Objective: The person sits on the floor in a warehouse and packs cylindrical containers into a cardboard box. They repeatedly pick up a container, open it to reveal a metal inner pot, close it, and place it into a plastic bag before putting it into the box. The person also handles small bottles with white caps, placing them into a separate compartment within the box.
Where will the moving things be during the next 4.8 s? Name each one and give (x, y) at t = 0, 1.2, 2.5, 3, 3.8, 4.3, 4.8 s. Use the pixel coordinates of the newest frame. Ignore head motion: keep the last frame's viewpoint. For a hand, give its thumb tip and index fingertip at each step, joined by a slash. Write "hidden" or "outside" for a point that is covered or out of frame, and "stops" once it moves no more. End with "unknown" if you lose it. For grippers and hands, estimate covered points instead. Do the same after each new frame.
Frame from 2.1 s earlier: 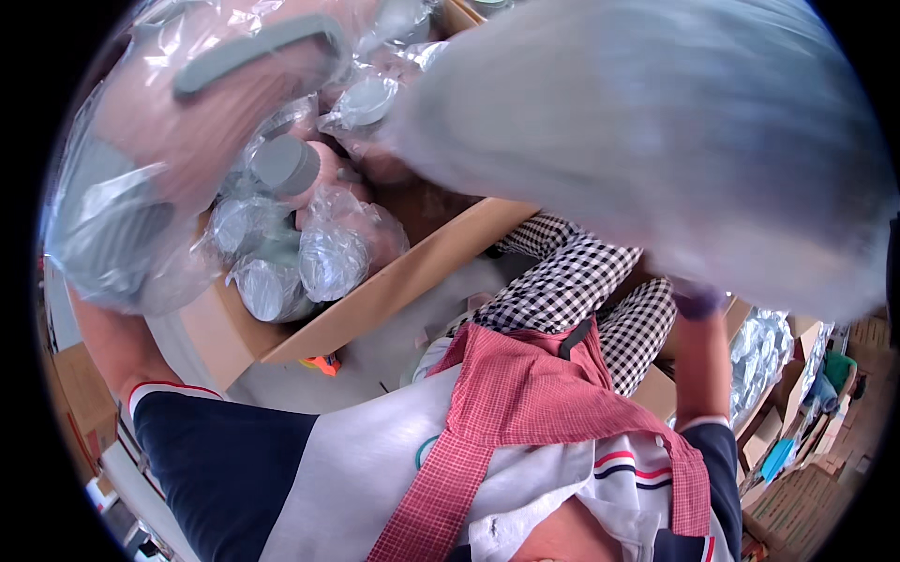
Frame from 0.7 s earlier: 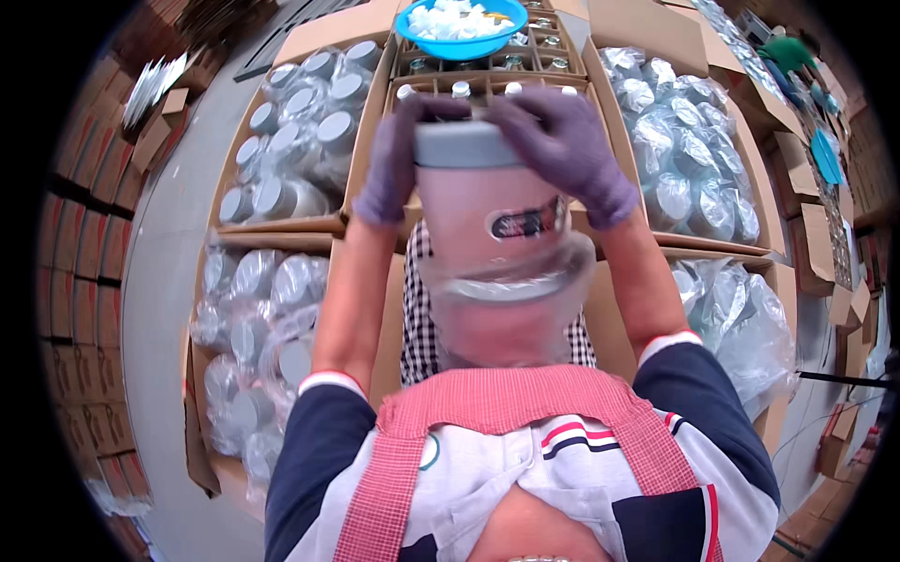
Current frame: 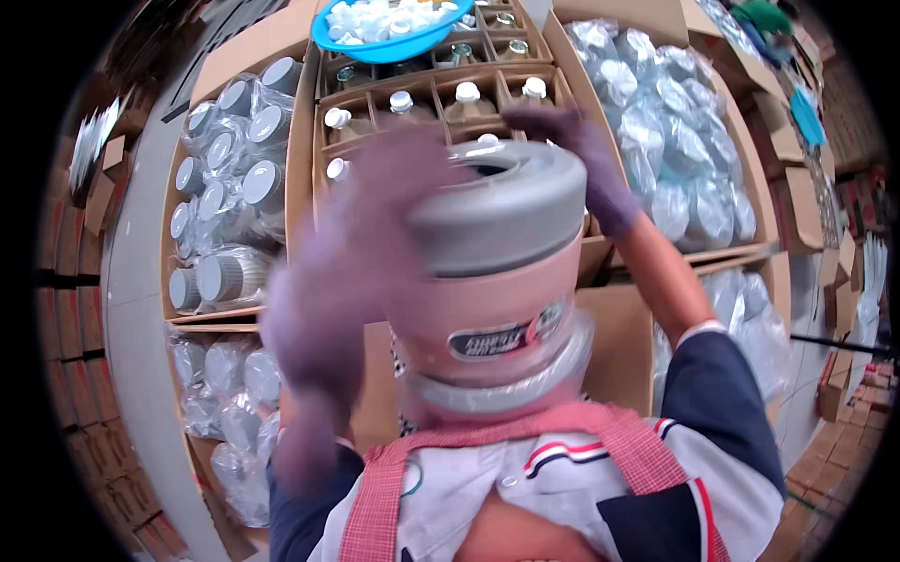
pink thermos shell: (492, 316) (470, 389) (452, 348) (486, 389) (468, 414) (467, 451) (413, 519)
grey screw-on thermos base: (492, 204) (504, 146) (426, 219) (463, 287) (441, 248) (451, 269) (359, 279)
clear plastic bag: (495, 386) (495, 386) (495, 386) (495, 386) (495, 386) (495, 386) (423, 397)
left hand: (391, 172)/(428, 110) (283, 140)/outside (338, 287)/(368, 161) (449, 361)/(438, 284) (352, 276)/(366, 197) (369, 285)/(390, 215) (399, 366)/(332, 240)
right hand: (564, 106)/(496, 129) (463, 84)/(410, 97) (570, 71)/(454, 117) (569, 205)/(502, 246) (584, 149)/(469, 178) (583, 192)/(513, 194) (495, 244)/(449, 195)

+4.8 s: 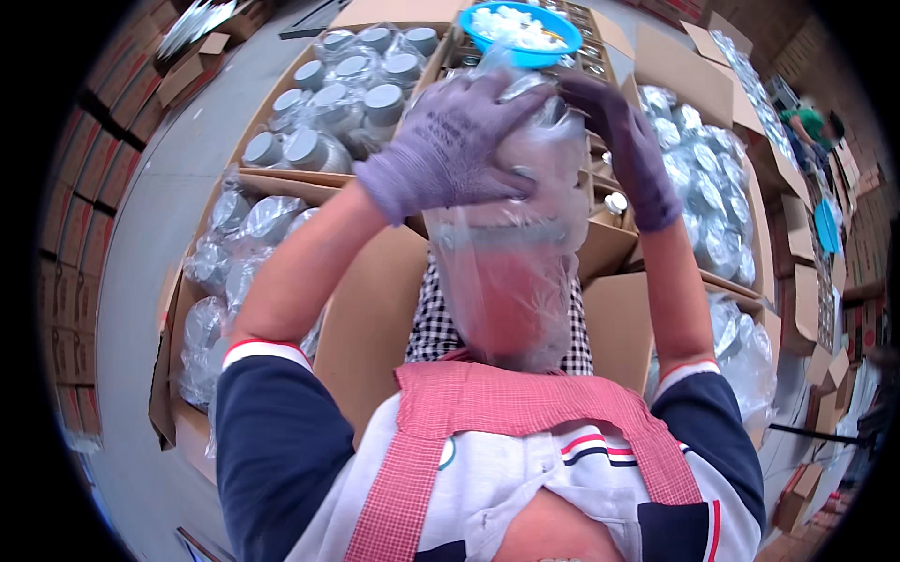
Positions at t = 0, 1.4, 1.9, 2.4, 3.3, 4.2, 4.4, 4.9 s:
pink thermos shell: (506, 232) (355, 161) (350, 146) (359, 152) (366, 131) stops
clear plastic bag: (506, 218) (360, 170) (355, 151) (357, 155) (366, 131) stops
grey thermos shell: (315, 152) (315, 152) (316, 171) (275, 116) (570, 237) (534, 234) (535, 226) (553, 229)
grey screw-on thermos base: hidden hidden hidden hidden (606, 124) (577, 141) (574, 138) (583, 118)
clear plastic bag: hidden (337, 161) (334, 159) (301, 124) (574, 224) (454, 180) stops
left hand: (528, 148)/(524, 76) (314, 150)/(317, 147) (344, 188)/(355, 178) (265, 129)/(274, 118) (524, 217)/(518, 146) (467, 95)/(526, 103) (532, 64)/(549, 78) (573, 76)/(580, 55)
right hand: (593, 114)/(573, 97) (370, 136)/(354, 135) (371, 184)/(350, 163) (371, 188)/(350, 161) (631, 135)/(629, 112) (593, 116)/(570, 131) (609, 128)/(578, 132) (650, 104)/(603, 103)

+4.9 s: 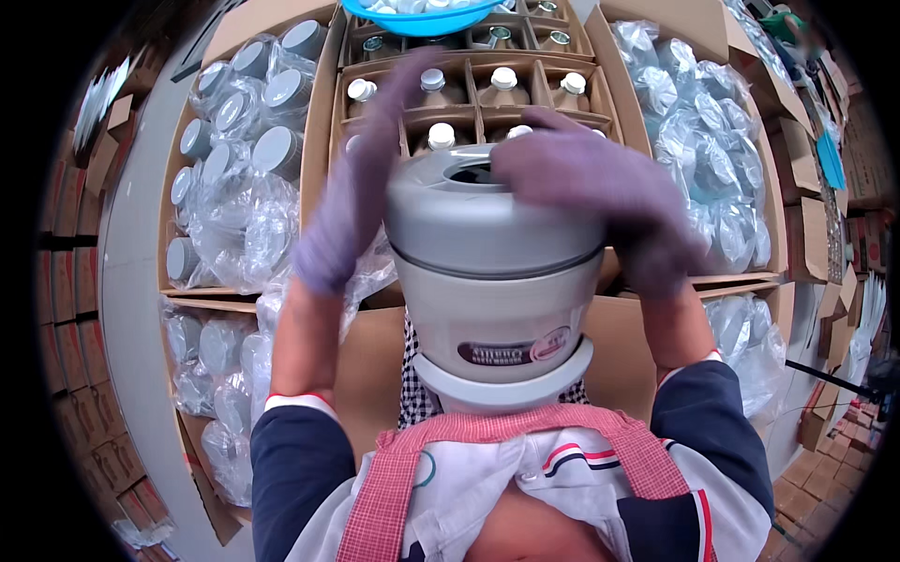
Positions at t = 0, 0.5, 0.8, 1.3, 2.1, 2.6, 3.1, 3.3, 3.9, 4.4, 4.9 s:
grey thermos shell: (499, 316) (524, 306) (524, 306) (476, 331) (483, 327) (480, 336) (491, 337) (476, 345) (493, 313) (511, 312) (591, 412)
grey screw-on thermos base: (492, 211) (569, 136) (581, 154) (628, 237) (523, 80) (517, 233) (542, 262) (497, 317) (515, 290) (506, 295) (712, 452)
silvered glass liner: (440, 140) (454, 159) (481, 77) (476, 219) (478, 260) (478, 260) hidden hidden hidden hidden hidden
left hand: (438, 146)/(456, 51) (464, 158)/(457, 130) (494, 51)/outside (453, 288)/(514, 171) (510, 107)/(508, 104) (408, 314)/(491, 156) (524, 321)/(518, 235) (312, 214)/(441, 207) (390, 196)/(429, 180) (395, 220)/(434, 175) (695, 515)/(699, 486)
right hand: (634, 144)/(532, 125) (621, 122)/(596, 110) (577, 107)/(545, 116) (616, 272)/(568, 141) (499, 158)/(507, 111) (636, 136)/(537, 150) (661, 184)/(580, 206) (615, 282)/(554, 255) (735, 365)/(568, 242) (778, 326)/(556, 214) (724, 420)/(701, 392)

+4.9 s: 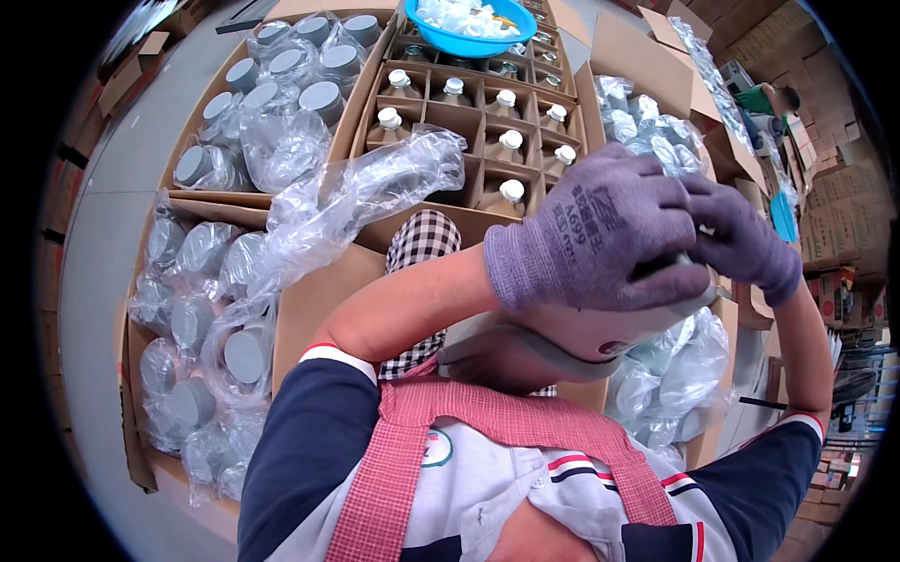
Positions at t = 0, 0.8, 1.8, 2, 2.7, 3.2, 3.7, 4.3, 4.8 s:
grey thermos shell: (562, 323) (562, 249) (479, 241) (455, 243) (506, 182) (496, 161) (485, 115) (422, 174) (229, 294)
grey screw-on thermos base: (675, 260) (609, 169) (522, 137) hidden hidden hidden hidden hidden hidden
clear plastic bag: (352, 204) (352, 204) (499, 182) (454, 207) (476, 196) (454, 158) (435, 121) (362, 188) (236, 274)
pink thermos shell: hidden hidden hidden hidden (180, 345) (219, 344) (205, 353) (164, 333) (146, 350)
grey screw-on thermos base: hidden hidden hidden hidden hidden hidden hidden (213, 324) (121, 259)
clear plastic bag: hidden hidden hidden hidden (192, 336) (239, 336) (222, 341) (170, 330) (145, 354)
left hand: (682, 282)/(672, 244) (500, 79)/(500, 88) (464, 328)/(490, 311) (434, 381)/(428, 363) (197, 285)/(173, 266) (224, 298)/(215, 298) (221, 314)/(211, 302) (128, 300)/(123, 271) (115, 425)/(107, 417)
right hand: (676, 244)/(651, 214) (621, 157)/(604, 141) (562, 193)/(551, 182) (515, 319)/(495, 301) (477, 263)/(480, 239) (514, 235)/(510, 216) (541, 216)/(540, 185) (487, 246)/(485, 212) (264, 322)/(255, 292)

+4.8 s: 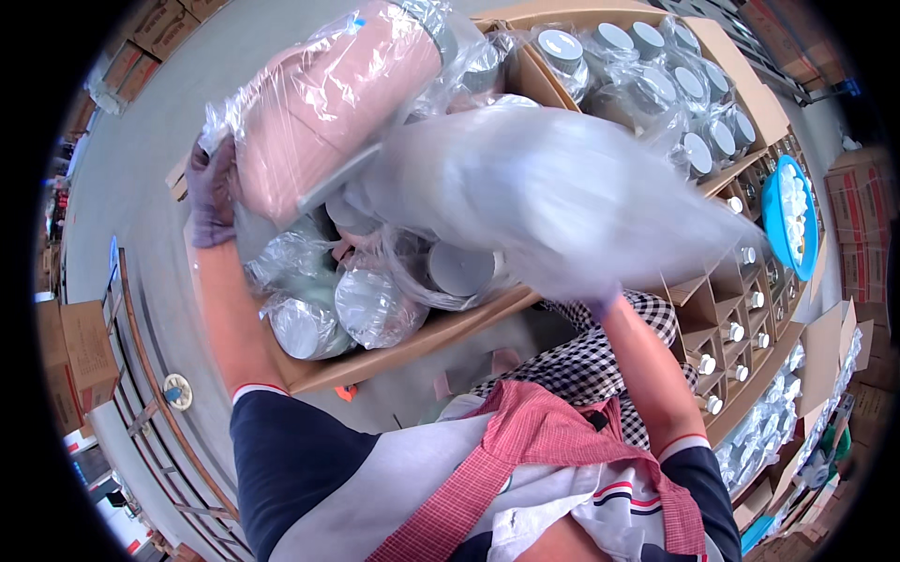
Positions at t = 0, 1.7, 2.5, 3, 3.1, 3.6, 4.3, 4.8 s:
grey thermos shell: (506, 197) (486, 238) stops
clear plastic bag: (541, 200) (596, 348) stops
pink thermos shell: (330, 112) (707, 428) (727, 404) (722, 390) (721, 387) (668, 382) (687, 377) (738, 389)
grey screw-on thermos base: (429, 28) (771, 336) (782, 389) (774, 355) (786, 353) (748, 315) (795, 398) (740, 322)
silvered glass liner: (757, 283) (757, 283) (757, 283) (711, 247) (706, 244) (674, 223) (796, 351) (754, 363)
clear plastic bag: (323, 112) (687, 377) (660, 340) stops
left hand: (226, 140)/(224, 121) (794, 324)/(783, 316) (821, 343)/(814, 325) (816, 283)/(799, 281) (825, 314)/(808, 308) (687, 231)/(701, 215) (830, 350)/(835, 325) (812, 296)/(810, 288)
right hand: (515, 259)/(523, 221) (753, 412)/(759, 382) (801, 406)/(778, 381) (801, 363)/(797, 341) (812, 380)/(802, 339) (768, 341)/(765, 330) (780, 405)/(796, 366) (741, 313)/(753, 305)

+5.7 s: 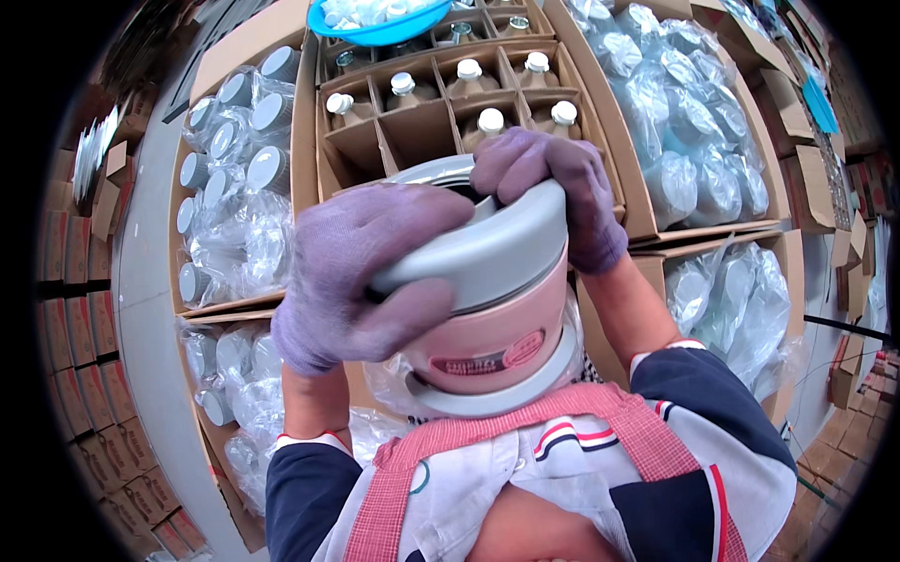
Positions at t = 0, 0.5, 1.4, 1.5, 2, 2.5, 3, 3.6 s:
pink thermos shell: (253, 246) (253, 246) (253, 246) (253, 246) (253, 246) (253, 246) (232, 266) (234, 265)
clear plastic bag: (253, 246) (253, 246) (253, 246) (253, 246) (253, 246) (253, 246) (232, 266) (234, 265)
pink thermos shell: (489, 330) (458, 315) (459, 418) (468, 449) (393, 338) (234, 182) (316, 244) (280, 250)
grey screw-on thermos base: (471, 236) (419, 230) (354, 311) (430, 363) (254, 272) hidden hidden hidden
clear plastic bag: (471, 393) (471, 393) (449, 473) (464, 507) (395, 348) (235, 189) (313, 246) (266, 231)
left hand: (444, 303)/(453, 215) (356, 257)/(361, 180) (283, 357)/(278, 324) (399, 380)/(410, 344) (255, 299)/(250, 277) (168, 327)/(173, 306) (244, 268)/(227, 251) (218, 265)/(217, 260)
right hand: (567, 160)/(515, 195) (560, 147)/(476, 157) (475, 242)/(433, 197) (631, 107)/(452, 151) (534, 296)/(515, 263) (279, 212)/(268, 198) (271, 240)/(272, 223) (262, 281)/(241, 261)

